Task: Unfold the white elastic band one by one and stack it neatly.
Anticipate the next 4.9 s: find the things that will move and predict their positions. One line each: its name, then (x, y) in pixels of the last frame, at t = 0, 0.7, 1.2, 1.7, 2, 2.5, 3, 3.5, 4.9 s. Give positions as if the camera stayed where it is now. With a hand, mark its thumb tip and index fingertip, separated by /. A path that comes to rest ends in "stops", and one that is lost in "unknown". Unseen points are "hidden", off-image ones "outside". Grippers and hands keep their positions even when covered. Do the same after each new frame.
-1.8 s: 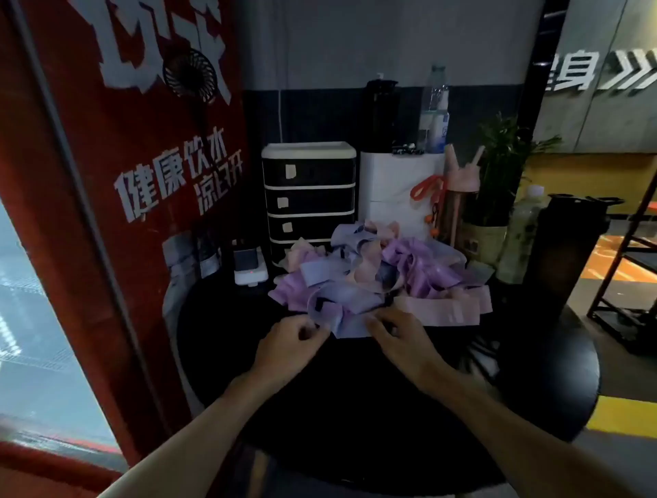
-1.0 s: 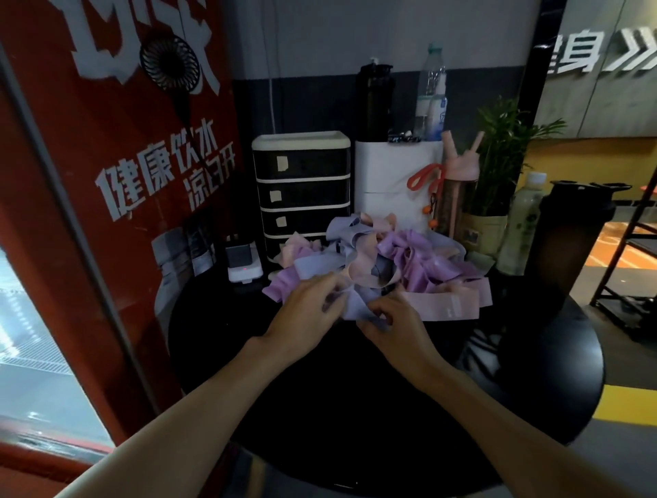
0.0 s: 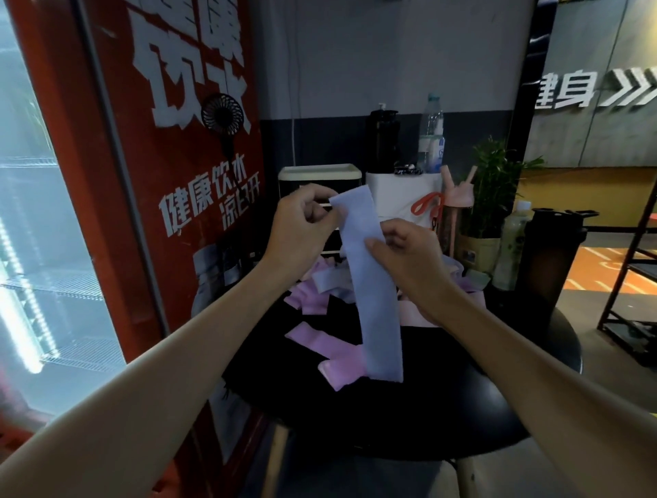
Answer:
pale lavender-white elastic band: (374, 285) (329, 320) (294, 347) (279, 351) (291, 335) (329, 311) (362, 297) (373, 375) (367, 391)
purple elastic band: (331, 354) (331, 354) (331, 354) (322, 341) (347, 336) (364, 346) stops
left hand: (342, 208)/(344, 203) (308, 241)/(325, 232) (275, 277)/(279, 274) (267, 277)/(271, 276) (288, 263)/(292, 260) (338, 260)/(332, 243) (349, 298)/(352, 287) (346, 360)/(340, 359) (331, 368)/(323, 357)
right hand: (369, 238)/(366, 238) (351, 266)/(336, 255) (340, 326)/(344, 321) (339, 334)/(332, 334) (375, 292)/(377, 280) (354, 264)/(354, 264) (426, 233)/(427, 235) (462, 351)/(456, 341) (407, 363)/(408, 341)

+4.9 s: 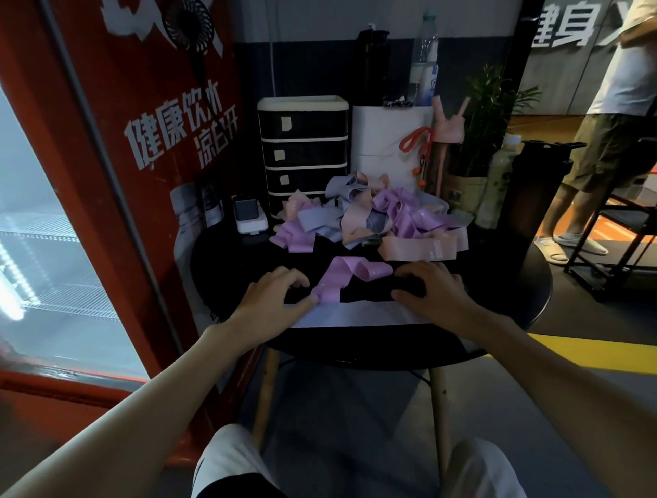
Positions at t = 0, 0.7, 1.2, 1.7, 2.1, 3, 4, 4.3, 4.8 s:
pale lavender-white elastic band: (319, 218) (319, 218) (326, 219) (326, 218) (326, 200) (324, 185) (327, 207) (321, 208) (327, 203)
purple elastic band: (347, 273) (343, 245) (339, 239) (340, 238) (327, 260) stops
left hand: (320, 296)/(311, 287) (327, 262)/(321, 265) (317, 224)/(314, 216) (306, 210)/(311, 207) (318, 176)/(319, 172) (318, 161)/(309, 142) (314, 169)/(319, 163) (315, 152)/(313, 172) (324, 129)/(318, 135)
right hand: (392, 290)/(394, 271) (354, 266)/(359, 262) (354, 262)/(359, 258) (360, 259)/(362, 258) (343, 224)/(352, 211) (352, 161)/(345, 148) (337, 148)/(338, 157) (334, 170)/(332, 162) (324, 177)/(323, 160)

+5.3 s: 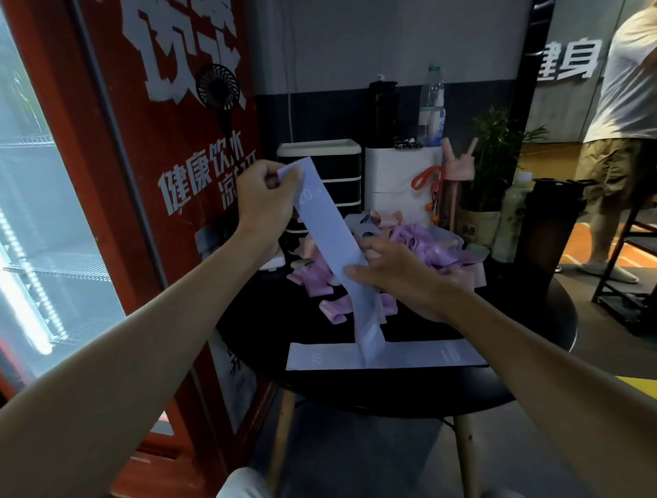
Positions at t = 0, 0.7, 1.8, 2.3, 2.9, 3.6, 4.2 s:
pale lavender-white elastic band: (342, 257) (370, 328) (379, 356) (379, 357) (389, 355) stops
pale lavender-white elastic band: (367, 305) (367, 305) (367, 305) (367, 305) (375, 285) (372, 252) (377, 256)
left hand: (295, 170)/(293, 180) (277, 294)/(287, 293) (314, 366)/(316, 347) (332, 341)/(333, 331) (370, 304)/(367, 308) (354, 203)/(360, 206) (363, 198)/(357, 178)
right hand: (344, 269)/(342, 255) (450, 314)/(452, 312) (444, 357)/(441, 340) (437, 352)/(434, 336) (432, 351)/(433, 336) (409, 285)/(410, 273) (382, 191)/(380, 195)

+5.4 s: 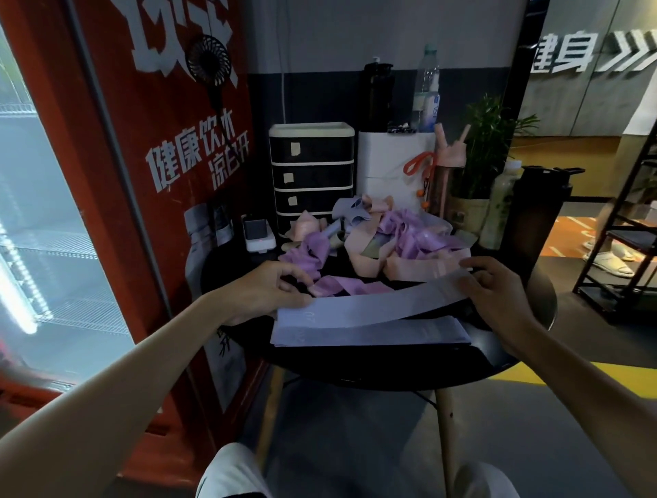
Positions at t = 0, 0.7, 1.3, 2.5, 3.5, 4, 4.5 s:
pale lavender-white elastic band: (375, 307) (364, 333) stops
pale lavender-white elastic band: (331, 229) (331, 229) (331, 229) (331, 229) (331, 229) (345, 215) (358, 206)
left hand: (311, 301)/(312, 289) (298, 315)/(291, 307) (294, 349)/(295, 327) (300, 347)/(301, 326) (314, 294)/(313, 292) (351, 226)/(342, 225) (352, 199)/(353, 205)
right hand: (460, 278)/(457, 267) (448, 316)/(449, 311) (445, 322)/(447, 316) (437, 330)/(439, 318) (406, 299)/(407, 291) (370, 277)/(373, 269) (370, 277)/(375, 271)

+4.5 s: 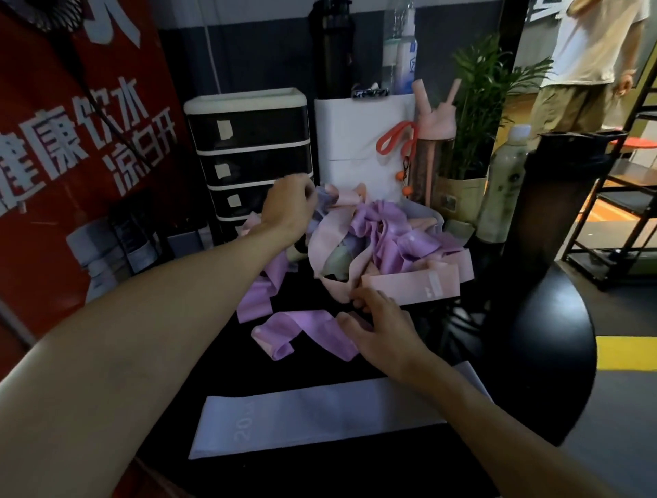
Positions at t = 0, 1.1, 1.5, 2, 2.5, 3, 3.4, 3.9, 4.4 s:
pale lavender-white elastic band: (316, 205) (242, 167) (266, 228) (253, 282) (248, 336) (268, 355) (330, 418) (338, 428) (338, 428)
left hand: (308, 196)/(311, 203) (229, 38)/(231, 39) (238, 57)/(245, 51) (201, 64)/(208, 68) (141, 142)/(132, 125) (108, 260)/(114, 246) (186, 379)/(190, 375) (206, 414)/(210, 414) (229, 427)/(228, 401)
right hand: (338, 312)/(345, 299) (337, 181)/(337, 171) (279, 85)/(287, 136) (258, 252)/(282, 216) (319, 379)/(310, 390) (420, 354)/(421, 336) (456, 354)/(462, 347) (460, 362)/(464, 357) (458, 366)/(463, 348)

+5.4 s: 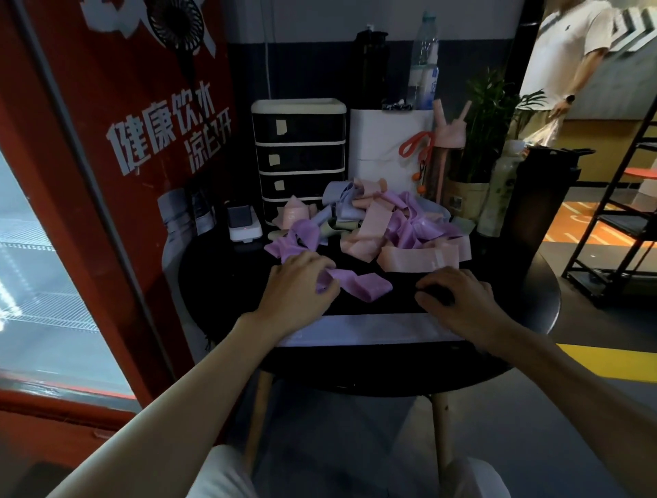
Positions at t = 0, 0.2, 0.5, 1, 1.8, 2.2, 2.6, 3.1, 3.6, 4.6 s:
pale lavender-white elastic band: (347, 204) (347, 204) (347, 204) (345, 207) (355, 197) (355, 220) (346, 238) (353, 243) (354, 240) (346, 232)
left hand: (337, 278)/(334, 266) (335, 281)/(327, 270) (337, 283)/(329, 270) (333, 284)/(327, 270) (341, 195)/(333, 176) (350, 206)/(344, 182) (355, 178)/(353, 169) (348, 161)/(339, 175) (344, 170)/(350, 192) (279, 132)/(284, 140)
right hand: (416, 294)/(412, 286) (376, 248)/(373, 244) (345, 231)/(342, 223) (351, 220)/(346, 201) (382, 145)/(363, 130) (405, 140)/(390, 121) (378, 180)/(378, 176) (376, 177)/(375, 185) (381, 182)/(360, 173) (373, 266)/(385, 279)

